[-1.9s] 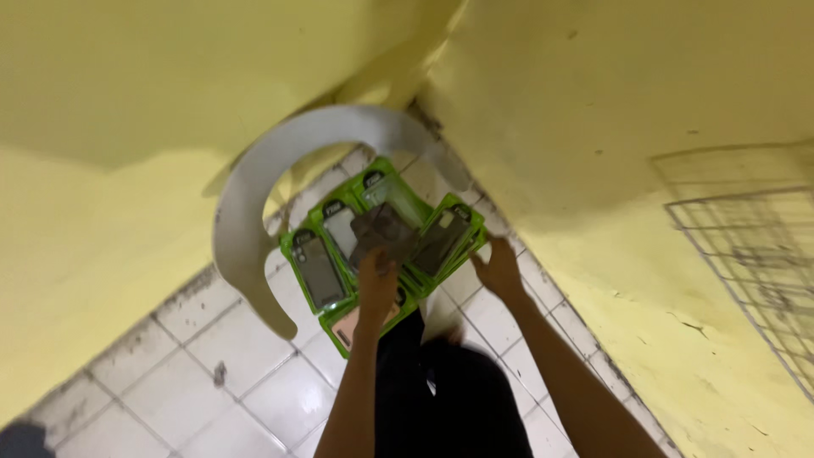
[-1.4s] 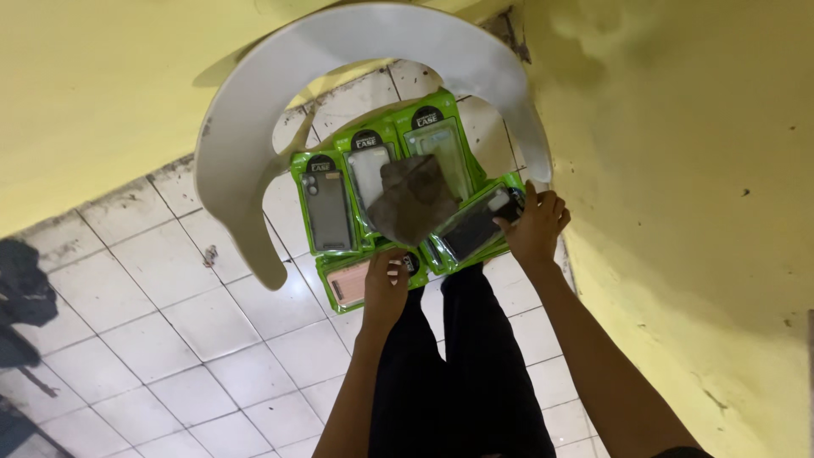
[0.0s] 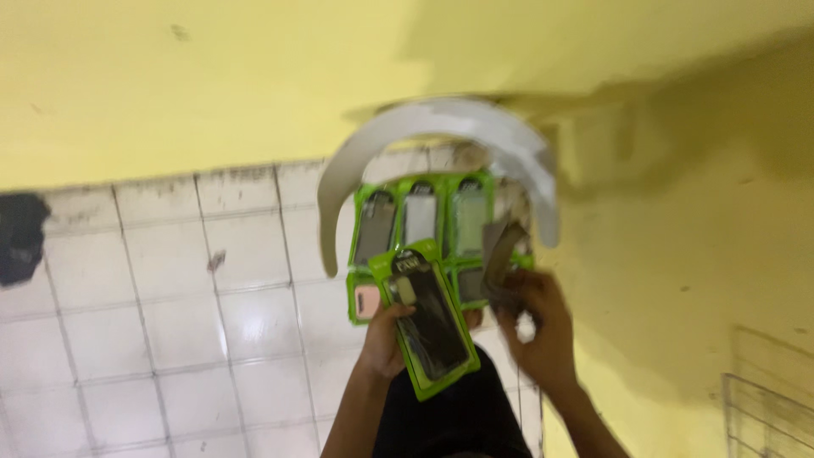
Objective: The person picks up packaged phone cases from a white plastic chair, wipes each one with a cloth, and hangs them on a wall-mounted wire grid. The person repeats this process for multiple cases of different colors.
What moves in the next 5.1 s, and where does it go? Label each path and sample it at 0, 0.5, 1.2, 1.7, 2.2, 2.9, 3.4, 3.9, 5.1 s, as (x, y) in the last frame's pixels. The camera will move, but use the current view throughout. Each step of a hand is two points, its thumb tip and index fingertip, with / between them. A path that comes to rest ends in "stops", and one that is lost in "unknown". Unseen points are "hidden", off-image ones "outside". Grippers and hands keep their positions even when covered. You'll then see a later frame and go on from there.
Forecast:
black phone case in green package: (426, 321) (481, 299) (597, 353) (562, 355) (657, 359) (481, 305) (400, 323) (396, 350) outside
gray-brown wiping cloth: (505, 265) (525, 317) (746, 412) (777, 353) (632, 423) (454, 347) (458, 273) (441, 252) hidden
left hand: (409, 308)/(418, 280) (453, 290)/(491, 270) (589, 328)/(611, 279) (512, 335)/(602, 278) (677, 446)/(623, 292) (457, 358)/(448, 307) (378, 330)/(380, 309) (369, 358)/(377, 340) outside
right hand: (505, 315)/(510, 293) (483, 416)/(521, 336) outside/(692, 444) outside/(765, 388) (609, 418)/(610, 362) (474, 426)/(460, 367) (459, 272)/(460, 263) (460, 274)/(473, 258) outside

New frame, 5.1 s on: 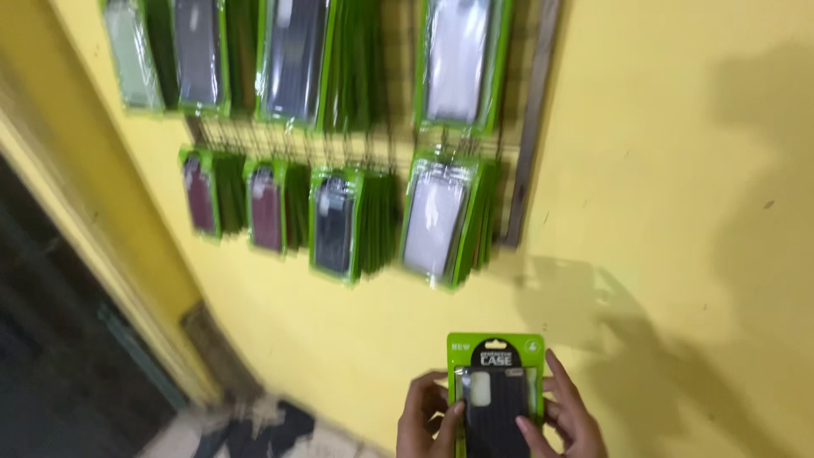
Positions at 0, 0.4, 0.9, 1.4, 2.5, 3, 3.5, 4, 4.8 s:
black phone case in green package: (496, 402) (531, 76) outside outside hidden hidden hidden hidden hidden
left hand: (461, 400)/(446, 368) (484, 36)/outside outside (545, 27)/outside (611, 430)/(623, 381) outside outside outside outside
right hand: (522, 410)/(549, 345) (577, 73)/outside outside (595, 11)/outside outside/(773, 451) outside outside outside outside

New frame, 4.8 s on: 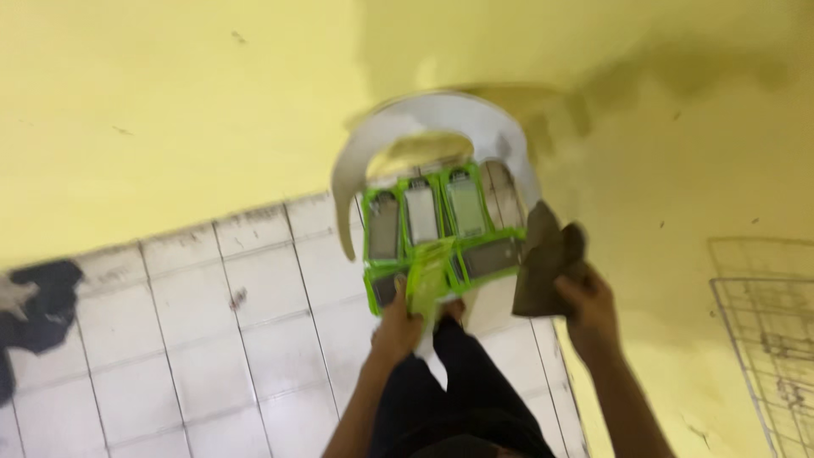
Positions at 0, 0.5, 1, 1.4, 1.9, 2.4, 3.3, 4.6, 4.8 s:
pink phone case in green package: (430, 282) (299, 333) (293, 402) (263, 351) (262, 357) (282, 389) (333, 335) (409, 344) (401, 359)
gray-brown wiping cloth: (549, 263) (277, 335) (368, 287) (233, 421) (372, 355) (182, 374) (460, 294) (434, 242) (441, 246)
left hand: (415, 317)/(409, 281) (287, 385)/(319, 319) (218, 409)/(303, 355) (189, 372)/(261, 311) (222, 369)/(221, 321) (215, 407)/(247, 335) (275, 337)/(320, 305) (371, 325)/(397, 317) (359, 342)/(386, 329)
right hand: (558, 280)/(556, 256) (252, 423)/(249, 355) (345, 400)/(339, 322) outside/(211, 451) (357, 386)/(355, 352) outside/(96, 431) (446, 326)/(452, 317) (450, 261)/(464, 235) (430, 283)/(426, 284)

